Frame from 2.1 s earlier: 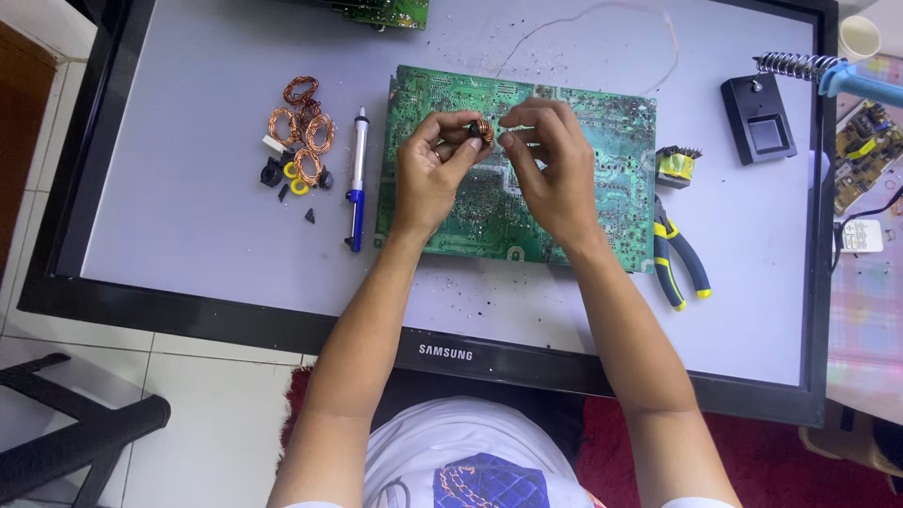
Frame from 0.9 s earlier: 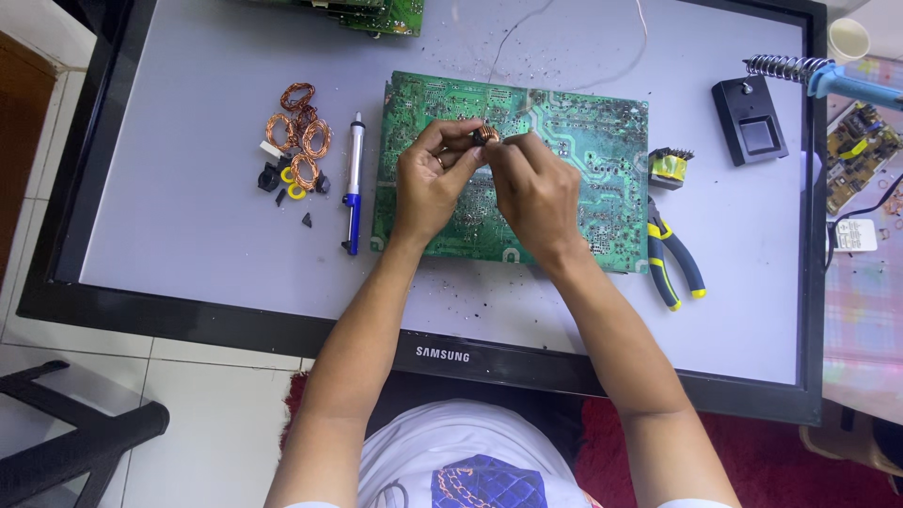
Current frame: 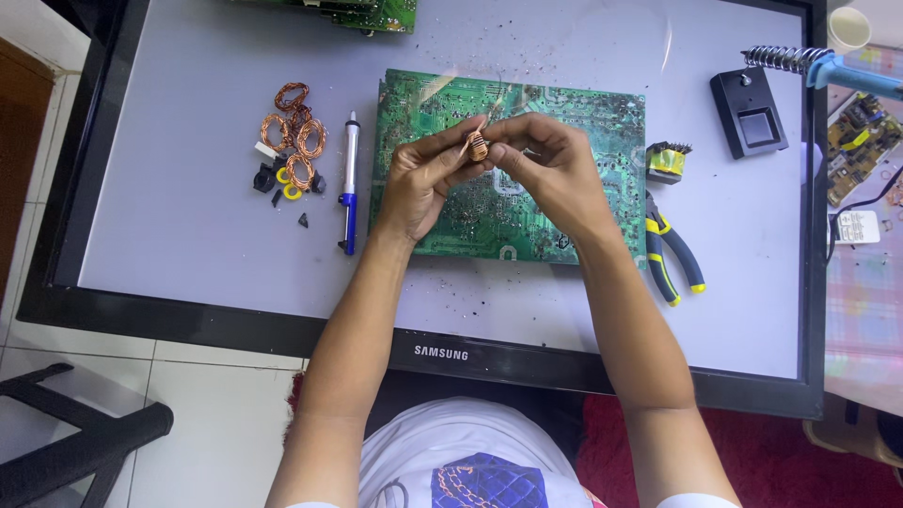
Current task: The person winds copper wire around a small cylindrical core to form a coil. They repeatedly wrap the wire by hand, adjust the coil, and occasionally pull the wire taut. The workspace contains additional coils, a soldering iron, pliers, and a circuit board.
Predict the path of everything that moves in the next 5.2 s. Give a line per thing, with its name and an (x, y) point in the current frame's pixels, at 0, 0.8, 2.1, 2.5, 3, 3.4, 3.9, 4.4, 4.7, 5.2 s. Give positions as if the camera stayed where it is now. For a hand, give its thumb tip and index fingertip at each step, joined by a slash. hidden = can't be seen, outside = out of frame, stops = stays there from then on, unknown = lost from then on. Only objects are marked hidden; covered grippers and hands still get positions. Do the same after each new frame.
left hand: (468, 149)/(474, 116) (464, 154)/(479, 119) (489, 159)/(486, 127) (499, 166)/(493, 135) (497, 162)/(485, 123) (493, 157)/(485, 124) (495, 158)/(485, 130) (494, 164)/(495, 134) (491, 160)/(493, 131) (491, 152)/(482, 122)
right hand: (485, 150)/(483, 131) (491, 149)/(487, 149) (497, 149)/(496, 149) (520, 155)/(512, 160) (519, 133)/(508, 140) (514, 132)/(508, 131) (521, 145)/(515, 146) (506, 164)/(494, 170) (491, 162)/(506, 159) (494, 151)/(499, 138)

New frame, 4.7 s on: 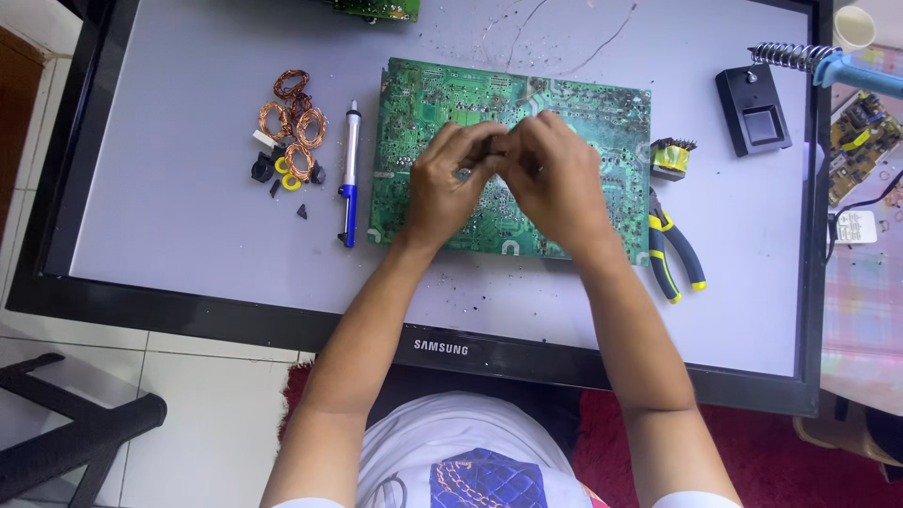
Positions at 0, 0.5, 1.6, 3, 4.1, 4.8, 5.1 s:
left hand: (496, 153)/(499, 124) (496, 145)/(489, 114) (497, 154)/(484, 129) (498, 151)/(484, 129) (498, 152)/(485, 130) stops
right hand: (496, 156)/(512, 152) (500, 145)/(506, 131) (513, 120)/(512, 114) (517, 123)/(528, 132) (511, 137)/(506, 123) (497, 129)/(503, 143) (534, 116)/(543, 125)

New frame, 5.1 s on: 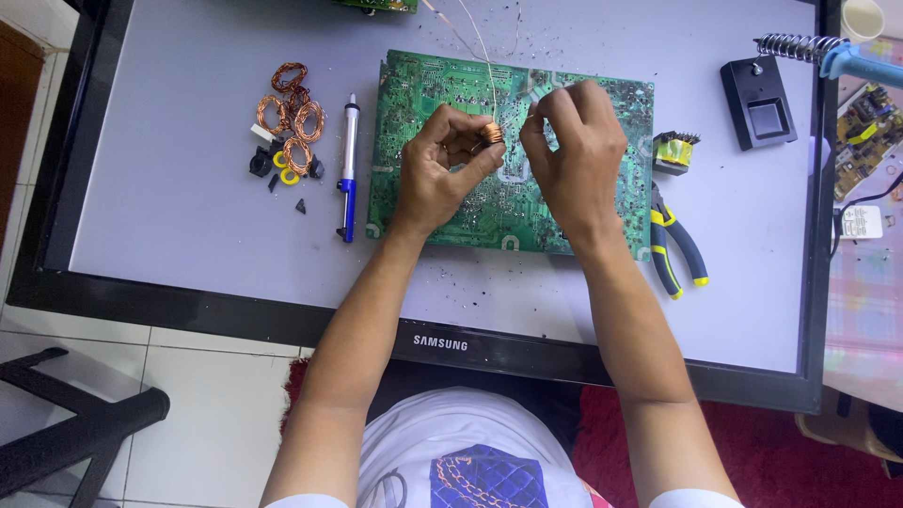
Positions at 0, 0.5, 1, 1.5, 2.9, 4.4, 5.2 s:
small black core wound with copper wire: (491, 133) (484, 132) (488, 131) (491, 139) (485, 128) (468, 125) (467, 132)
left hand: (500, 150)/(489, 129) (496, 150)/(483, 130) (499, 146)/(483, 128) (506, 155)/(490, 134) (495, 145)/(480, 127) (482, 137)/(465, 125) (480, 140)/(466, 131)
right hand: (536, 110)/(544, 119) (565, 86)/(575, 112) (521, 116)/(521, 77) (529, 107)/(534, 96) (495, 128)/(499, 127) (563, 85)/(564, 116) (547, 91)/(570, 74)

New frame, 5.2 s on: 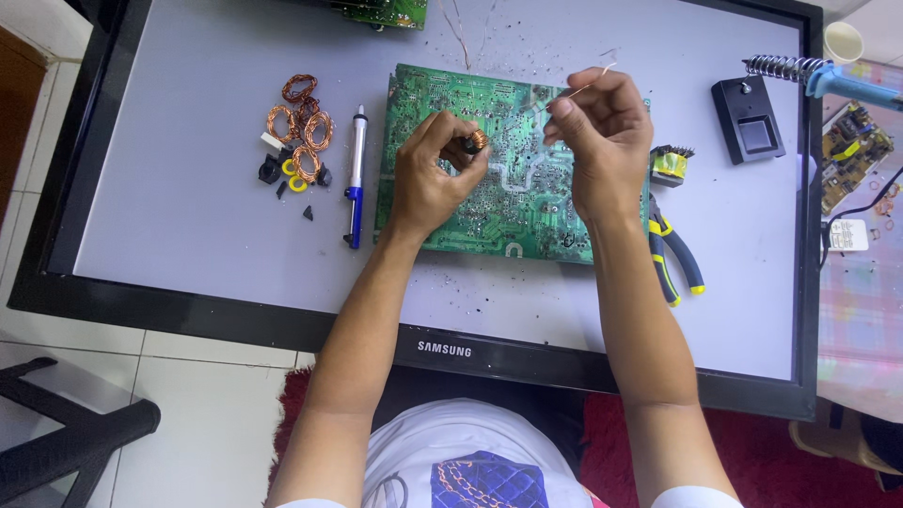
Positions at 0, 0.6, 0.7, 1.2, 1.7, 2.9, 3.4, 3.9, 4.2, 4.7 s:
left hand: (485, 149)/(473, 141) (495, 152)/(482, 129) (500, 155)/(490, 134) (492, 154)/(492, 140) (500, 151)/(484, 127) (499, 153)/(482, 135) (494, 149)/(478, 134) (495, 149)/(477, 135) (496, 153)/(480, 142) (496, 157)/(487, 143)
right hand: (552, 103)/(573, 87) (537, 113)/(539, 118) (525, 123)/(534, 132) (495, 147)/(493, 152) (503, 144)/(508, 136) (532, 104)/(527, 132) (624, 70)/(592, 116) (515, 132)/(515, 99) (552, 104)/(559, 106) (581, 99)/(589, 70)

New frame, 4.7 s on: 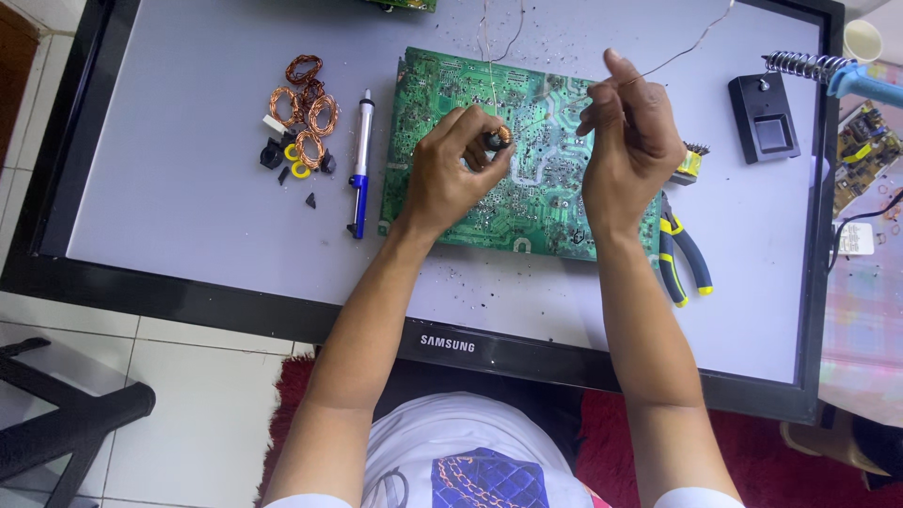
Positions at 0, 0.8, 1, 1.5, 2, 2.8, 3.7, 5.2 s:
left hand: (508, 148)/(500, 134) (509, 147)/(501, 122) (503, 143)/(496, 120) (507, 148)/(509, 127) (515, 146)/(517, 132) (509, 155)/(517, 121) (511, 159)/(526, 117) (510, 145)/(515, 111)
right hand: (603, 91)/(614, 61) (528, 119)/(521, 128) (512, 132)/(518, 131) (498, 143)/(514, 119) (520, 122)/(524, 134) (514, 159)/(511, 149) (534, 135)/(530, 133) (520, 139)/(511, 138)

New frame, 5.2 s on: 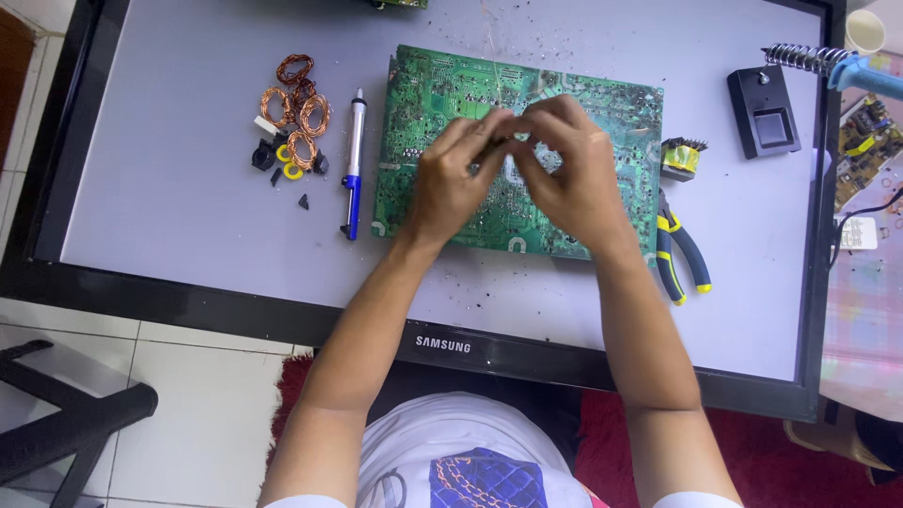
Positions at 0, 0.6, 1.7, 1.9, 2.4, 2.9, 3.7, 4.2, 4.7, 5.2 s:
small black core wound with copper wire: (501, 135) (502, 127) (491, 118) (496, 121) (485, 118) (491, 127) (495, 131) (486, 141) (493, 139) (488, 120)
left hand: (503, 144)/(508, 109) (506, 143)/(503, 102) (495, 135)/(498, 105) (502, 140)/(502, 106) (491, 134)/(489, 102) (502, 143)/(497, 104) (498, 144)/(503, 109) (490, 145)/(503, 107) (499, 144)/(503, 110) (497, 136)/(490, 98)
right hand: (512, 138)/(502, 137) (553, 113)/(563, 116) (534, 105)/(531, 136) (609, 68)/(583, 135) (593, 81)/(619, 29) (535, 130)/(534, 96) (503, 123)/(515, 138) (484, 140)/(487, 135) (502, 126)/(502, 125) (507, 128)/(507, 109)

